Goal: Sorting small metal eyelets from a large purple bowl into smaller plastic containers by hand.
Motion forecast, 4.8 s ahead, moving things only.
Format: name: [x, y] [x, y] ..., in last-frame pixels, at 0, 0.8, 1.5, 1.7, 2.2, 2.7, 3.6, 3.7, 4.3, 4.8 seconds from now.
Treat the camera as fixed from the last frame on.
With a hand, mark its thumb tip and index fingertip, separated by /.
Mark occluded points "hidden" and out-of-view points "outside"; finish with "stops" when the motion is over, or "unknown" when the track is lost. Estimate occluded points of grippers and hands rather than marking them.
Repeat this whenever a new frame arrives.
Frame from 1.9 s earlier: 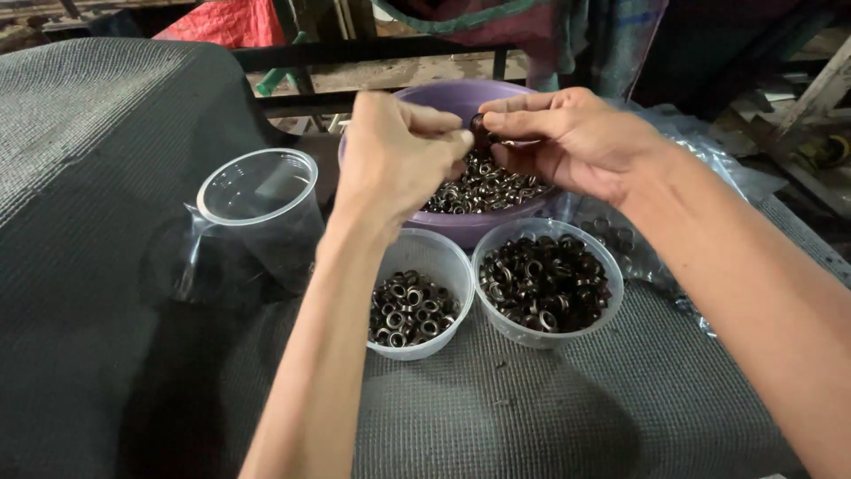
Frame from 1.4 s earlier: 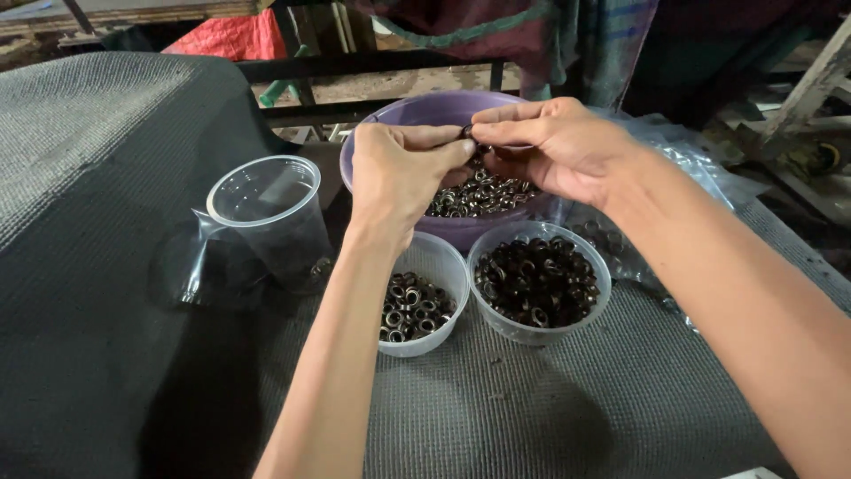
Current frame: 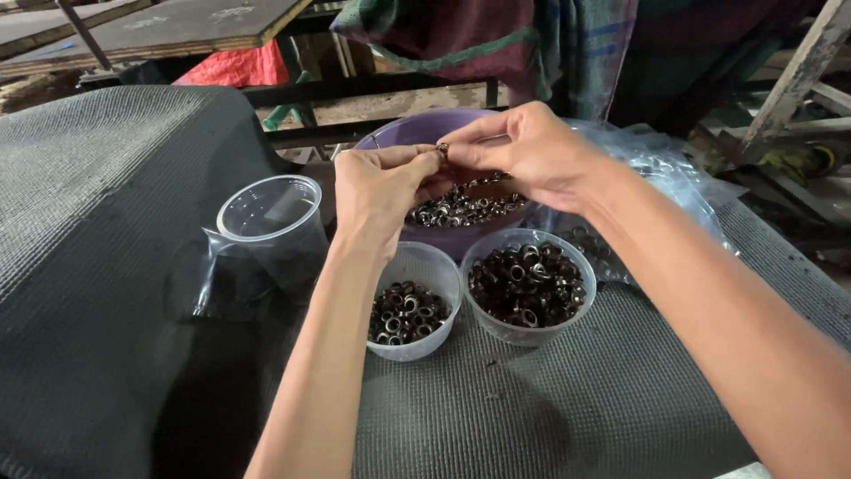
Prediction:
left hand: [442, 153]/[442, 148] [443, 151]/[443, 146] [287, 208]/[253, 190] [307, 175]/[294, 159] [432, 180]/[434, 161] [444, 160]/[445, 155] stops
right hand: [442, 154]/[439, 145] [460, 156]/[450, 141] [451, 195]/[453, 180] [444, 229]/[442, 225] [439, 177]/[444, 181] [471, 165]/[457, 155] [457, 166]/[448, 159] [455, 168]/[447, 158] [453, 165]/[447, 159] [454, 160]/[452, 164]

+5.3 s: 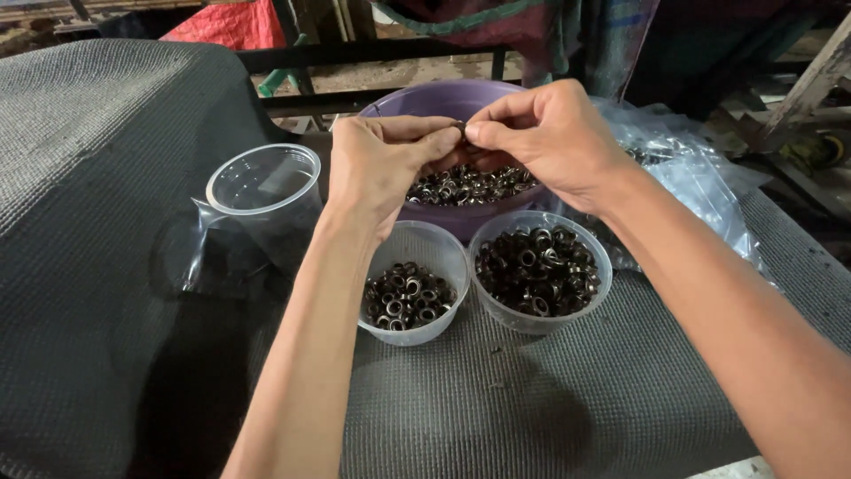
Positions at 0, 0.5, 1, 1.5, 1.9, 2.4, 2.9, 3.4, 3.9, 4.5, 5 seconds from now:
small metal eyelet: [461, 129] [482, 129] [476, 135] [476, 134] [475, 133] [468, 133] [453, 125] hidden hidden hidden hidden
left hand: [463, 133]/[457, 120] [314, 110]/[308, 100] [306, 126]/[297, 122] [474, 131]/[466, 127] [490, 142]/[474, 131] [469, 136]/[469, 140] [446, 125]/[446, 132] [272, 189]/[268, 185] [390, 120]/[397, 119] [473, 152]/[465, 133] [473, 138]/[470, 131]
right hand: [466, 131]/[461, 136] [482, 122]/[479, 127] [477, 129]/[475, 133] [480, 133]/[467, 130] [484, 136]/[477, 120] [477, 141]/[469, 122] [484, 132]/[480, 119] [466, 198]/[457, 185] [457, 199]/[460, 213] [474, 132]/[466, 138] [486, 133]/[470, 125]

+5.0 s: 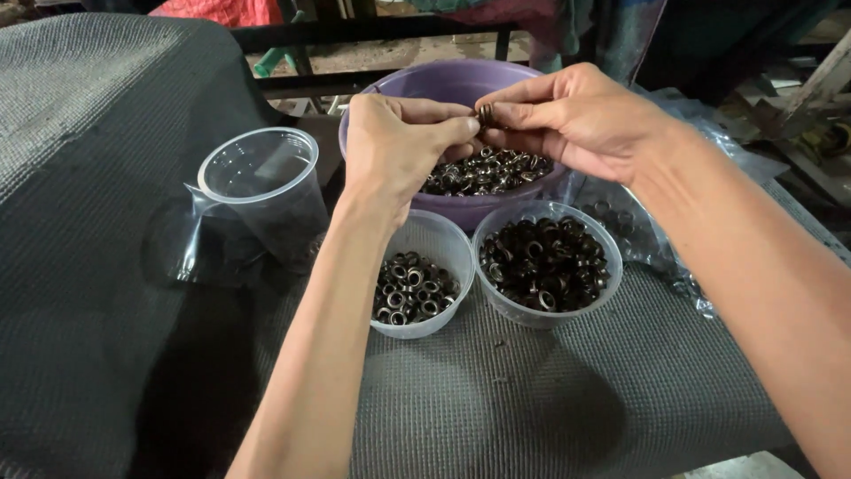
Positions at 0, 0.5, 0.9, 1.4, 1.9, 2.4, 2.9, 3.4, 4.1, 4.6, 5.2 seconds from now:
small metal eyelet: [485, 116] [476, 115] [471, 112] [463, 112] [469, 111] [496, 96] [503, 82] [474, 93] hidden hidden [228, 118]
small metal eyelet: hidden hidden hidden hidden hidden hidden [470, 89] [452, 97] hidden hidden hidden
left hand: [480, 123]/[476, 115] [486, 122]/[480, 120] [473, 110]/[471, 114] [465, 112]/[469, 115] [475, 122]/[468, 110] [476, 107]/[472, 124] [471, 87]/[473, 93] [452, 95]/[450, 94] [226, 163]/[247, 163] [242, 157]/[247, 150] [224, 128]/[230, 129]
right hand: [493, 118]/[476, 109] [487, 120]/[475, 106] [492, 119]/[480, 98] [478, 133]/[473, 121] [480, 117]/[470, 107] [501, 102]/[493, 104] [499, 89]/[500, 86] [473, 95]/[467, 94] [227, 150]/[222, 141] [238, 148]/[244, 151] [227, 114]/[228, 132]

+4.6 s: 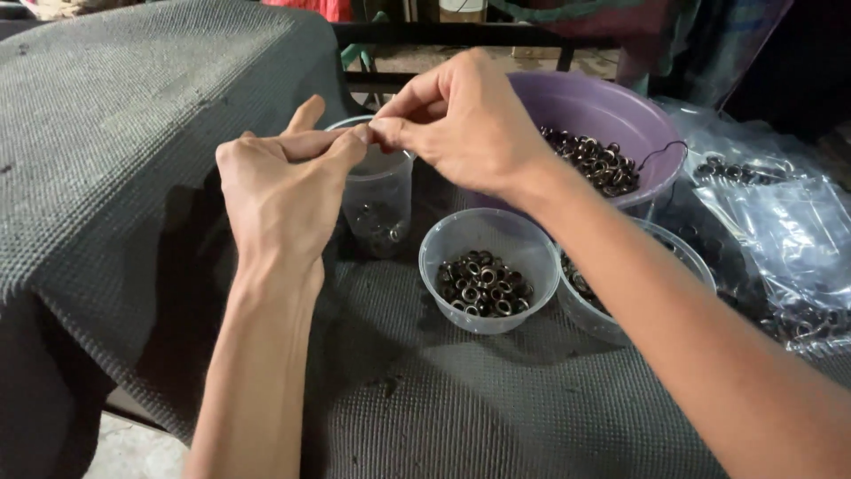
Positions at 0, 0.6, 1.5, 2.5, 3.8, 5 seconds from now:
small metal eyelet: hidden [369, 103] [384, 90] hidden hidden hidden
left hand: [371, 140]/[375, 134] [368, 111]/[371, 112] [342, 95]/[335, 92] [510, 139]/[523, 139] [566, 102]/[559, 103] [549, 129]/[562, 120]
right hand: [367, 131]/[369, 135] [368, 99]/[360, 116] [386, 87]/[385, 120] [578, 170]/[569, 159] [563, 124]/[556, 115] [474, 50]/[472, 52]

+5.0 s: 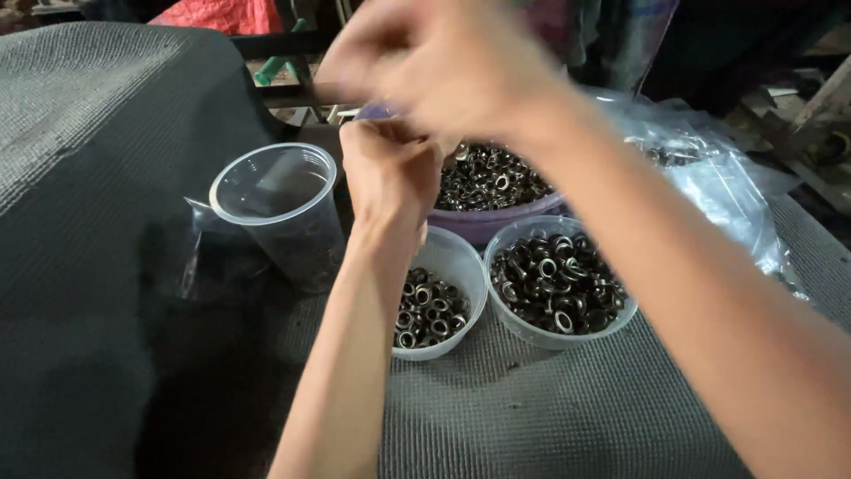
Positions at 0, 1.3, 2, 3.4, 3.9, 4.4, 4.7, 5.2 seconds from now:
small metal eyelet: hidden [459, 113] [430, 139] [309, 157] [302, 141] [353, 185] [383, 211] [416, 205]
left hand: [453, 140]/[462, 131] [444, 101]/[433, 76] [422, 160]/[408, 133] [297, 167]/[300, 149] [285, 166]/[259, 141] [334, 174]/[308, 157] [394, 222]/[375, 189] [388, 224]/[381, 199]
right hand: [341, 72]/[340, 73] [464, 119]/[465, 108] [434, 152]/[424, 139] [318, 158]/[308, 169] [311, 143]/[308, 158] [324, 224]/[302, 190] [388, 228]/[375, 201] [418, 216]/[419, 195]

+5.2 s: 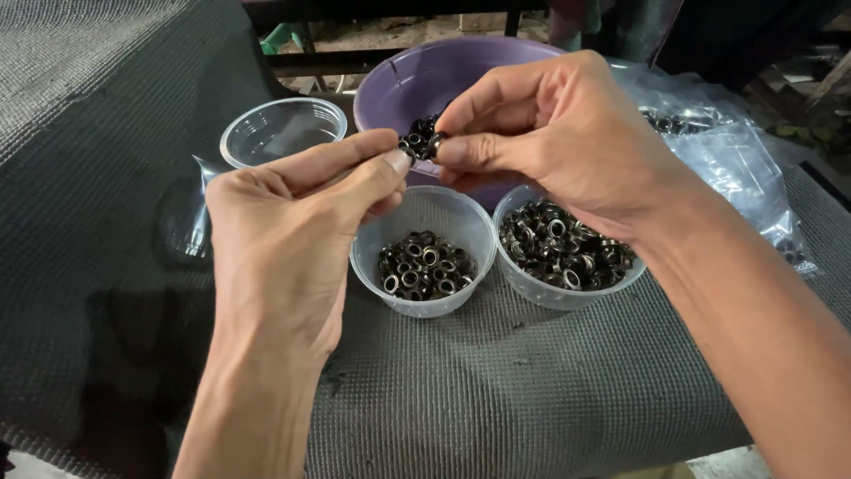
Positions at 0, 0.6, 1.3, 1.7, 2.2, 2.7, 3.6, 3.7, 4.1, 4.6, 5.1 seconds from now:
small metal eyelet: [406, 150] [373, 164] [380, 193] [410, 224] [437, 218] [437, 198] [439, 209] [438, 215] hidden hidden hidden
left hand: [409, 160]/[401, 138] [360, 168]/[368, 155] [380, 193]/[381, 175] [405, 223]/[413, 209] [434, 233]/[432, 202] [446, 215]/[429, 181] [436, 220]/[454, 196] [430, 226]/[452, 206] [453, 193]/[474, 187] [448, 162]/[464, 146] [444, 161]/[448, 111]
right hand: [438, 157]/[439, 137] [400, 285]/[402, 295] [422, 278]/[417, 277] [439, 228]/[440, 241] [438, 223]/[433, 223] [451, 208]/[431, 187] [444, 216]/[436, 209] [441, 218]/[437, 215] [486, 165]/[489, 172] [503, 161]/[493, 149] [497, 178]/[480, 165]

